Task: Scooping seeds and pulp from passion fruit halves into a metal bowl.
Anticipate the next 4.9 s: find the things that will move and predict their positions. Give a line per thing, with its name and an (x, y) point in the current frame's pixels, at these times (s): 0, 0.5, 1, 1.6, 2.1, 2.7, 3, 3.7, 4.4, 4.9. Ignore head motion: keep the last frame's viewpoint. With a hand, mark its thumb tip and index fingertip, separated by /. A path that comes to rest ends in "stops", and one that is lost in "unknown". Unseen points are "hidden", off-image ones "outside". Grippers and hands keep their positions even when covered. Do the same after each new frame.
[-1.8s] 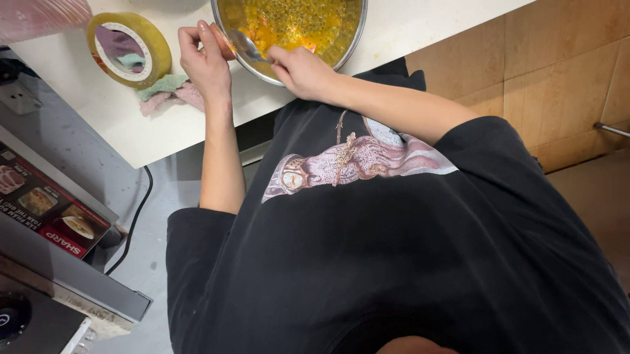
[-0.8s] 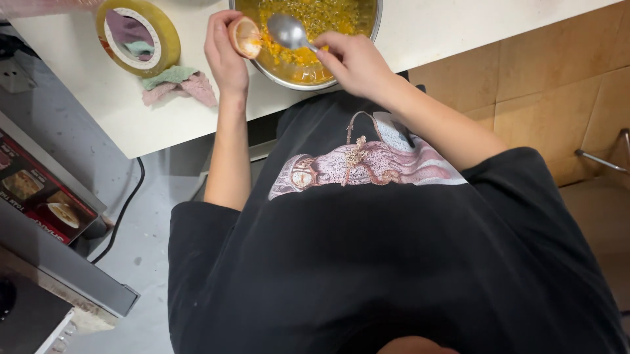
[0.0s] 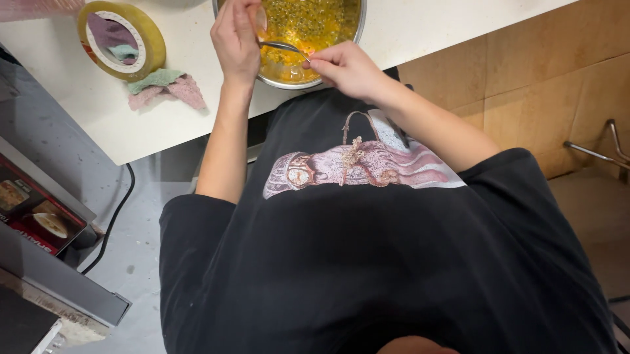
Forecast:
metal spoon: (290, 48) (292, 37) (300, 48) (296, 54) (302, 29) (299, 56) (304, 47) (311, 33) outside outside
passion fruit half: (258, 19) (270, 20) (266, 28) (269, 28) (270, 33) (264, 29) (266, 34) (263, 32) hidden hidden
left hand: (240, 3)/(254, 2) (253, 8)/(264, 3) (254, 9)/(265, 6) (245, 10)/(268, 10) (250, 11)/(265, 13) (235, 5)/(264, 11) (239, 10)/(263, 16) (247, 5)/(256, 16) outside unknown
right hand: (315, 61)/(307, 64) (314, 53)/(306, 56) (316, 56)/(309, 67) (317, 60)/(308, 73) (324, 51)/(322, 48) (325, 64)/(313, 76) (328, 62)/(320, 57) (336, 48)/(339, 44) (492, 9)/outside outside

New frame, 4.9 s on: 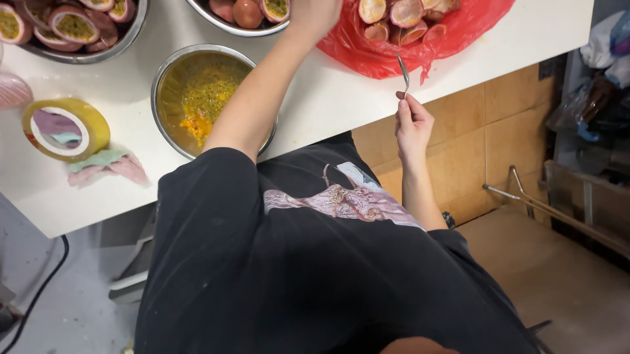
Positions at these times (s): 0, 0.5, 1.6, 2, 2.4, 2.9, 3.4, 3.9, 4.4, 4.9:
metal spoon: (405, 75) hidden hidden hidden hidden hidden outside outside outside outside
red plastic bag: (413, 34) (407, 15) (392, 0) outside (387, 9) outside outside outside outside outside
right hand: (402, 102)/(397, 95) outside outside outside outside outside outside outside unknown

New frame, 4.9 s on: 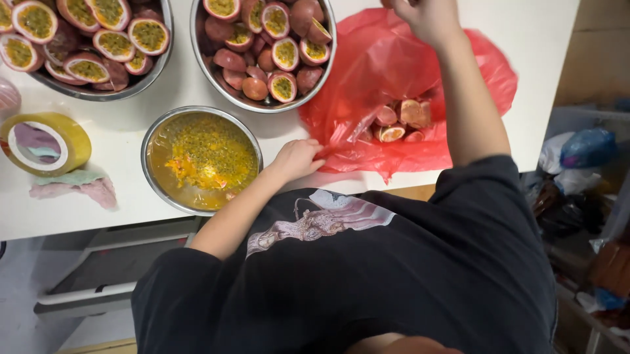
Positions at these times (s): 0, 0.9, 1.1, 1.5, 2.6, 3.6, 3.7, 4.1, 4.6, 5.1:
metal spoon: (413, 3) (433, 126) (451, 132) (464, 118) (360, 149) (264, 157) (239, 170) (213, 181) (216, 184) (208, 177)
passion fruit half: hidden hidden hidden hidden hidden (218, 151) (208, 168) (198, 173) (195, 175) (200, 173)
red plastic bag: (404, 93) (397, 157) (412, 145) (452, 146) (254, 254) stops
left hand: (321, 163)/(320, 154) (359, 88)/(350, 95) (340, 91)/(326, 84) (372, 145)/(373, 120) (294, 92)/(288, 86) (204, 137)/(223, 140) (191, 152)/(208, 155) (185, 159)/(204, 163) stops
right hand: (393, 1)/(399, 7) (428, 141)/(443, 127) (447, 140)/(464, 134) (448, 127)/(455, 121) (356, 168)/(359, 170) (282, 177)/(277, 176) (256, 186)/(254, 178) (232, 193)/(233, 188) (233, 196)/(234, 194) (229, 191)/(224, 179)

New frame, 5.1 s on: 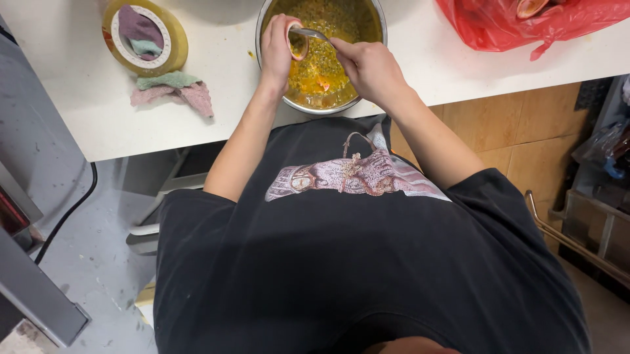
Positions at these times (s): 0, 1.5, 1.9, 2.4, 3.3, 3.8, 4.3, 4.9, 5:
metal spoon: (315, 34) (318, 43) (319, 64) (328, 58) (316, 64) (317, 67) (319, 63) (321, 56) (321, 55)
passion fruit half: (296, 41) (301, 56) (306, 45) (294, 46) (295, 43) (299, 45) (299, 55) (293, 46) (295, 45)
left hand: (281, 19)/(298, 25) (291, 28)/(300, 43) (299, 26)/(306, 35) (289, 36)/(295, 35) (281, 21)/(295, 27) (286, 25)/(300, 34) (288, 29)/(299, 40) (284, 25)/(288, 32) (290, 28)/(290, 32)
right hand: (339, 55)/(333, 40) (356, 67)/(332, 43) (337, 77)/(327, 74) (351, 79)/(335, 79) (346, 86)/(329, 66) (336, 78)/(336, 77) (339, 77)/(343, 78) (344, 72)/(347, 70) (344, 72)/(346, 70)

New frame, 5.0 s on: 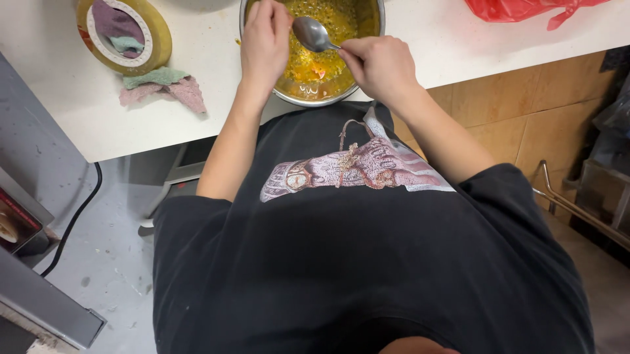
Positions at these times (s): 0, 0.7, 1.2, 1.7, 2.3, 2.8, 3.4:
metal spoon: (317, 37) (316, 59) (320, 44) (309, 59) (313, 51) (323, 58) (298, 55)
passion fruit half: (288, 28) (289, 38) (286, 36) (288, 37) (294, 45) (255, 33) (276, 41)
left hand: (282, 10)/(283, 14) (274, 10)/(287, 22) (269, 8)/(280, 16) (276, 11)/(282, 24) (288, 19)/(293, 23) (231, 8)/(262, 14) (261, 21)/(273, 25)
right hand: (343, 54)/(345, 53) (338, 68)/(335, 72) (341, 62)/(335, 74) (332, 71)/(337, 73) (334, 64)/(336, 61) (348, 71)/(346, 67) (326, 67)/(323, 61)

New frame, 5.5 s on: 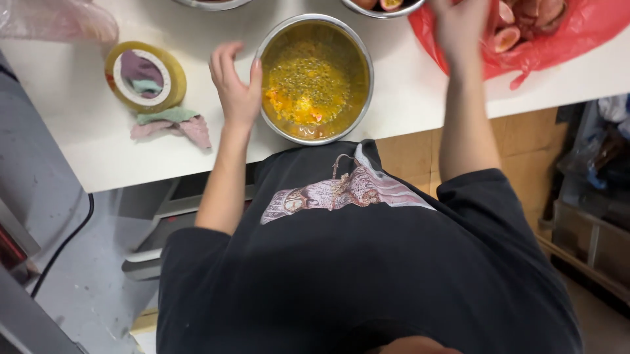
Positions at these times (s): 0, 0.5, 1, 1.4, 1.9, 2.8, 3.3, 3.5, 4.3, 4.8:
metal spoon: hidden (343, 73) (353, 59) (341, 58) (323, 59) (326, 60) (321, 79) (315, 71) (318, 75) (323, 72)
passion fruit half: hidden hidden (289, 7) (302, 57) (301, 62) (299, 62) (293, 63) (299, 63) (302, 58) (306, 61)
right hand: outside (355, 94)/(351, 94) (361, 89)/(356, 82) (362, 82)/(356, 61) (355, 83)/(338, 64) (356, 82)/(341, 65) (349, 94)/(335, 82) (347, 90)/(330, 75) (342, 96)/(334, 85) (347, 98)/(339, 81)

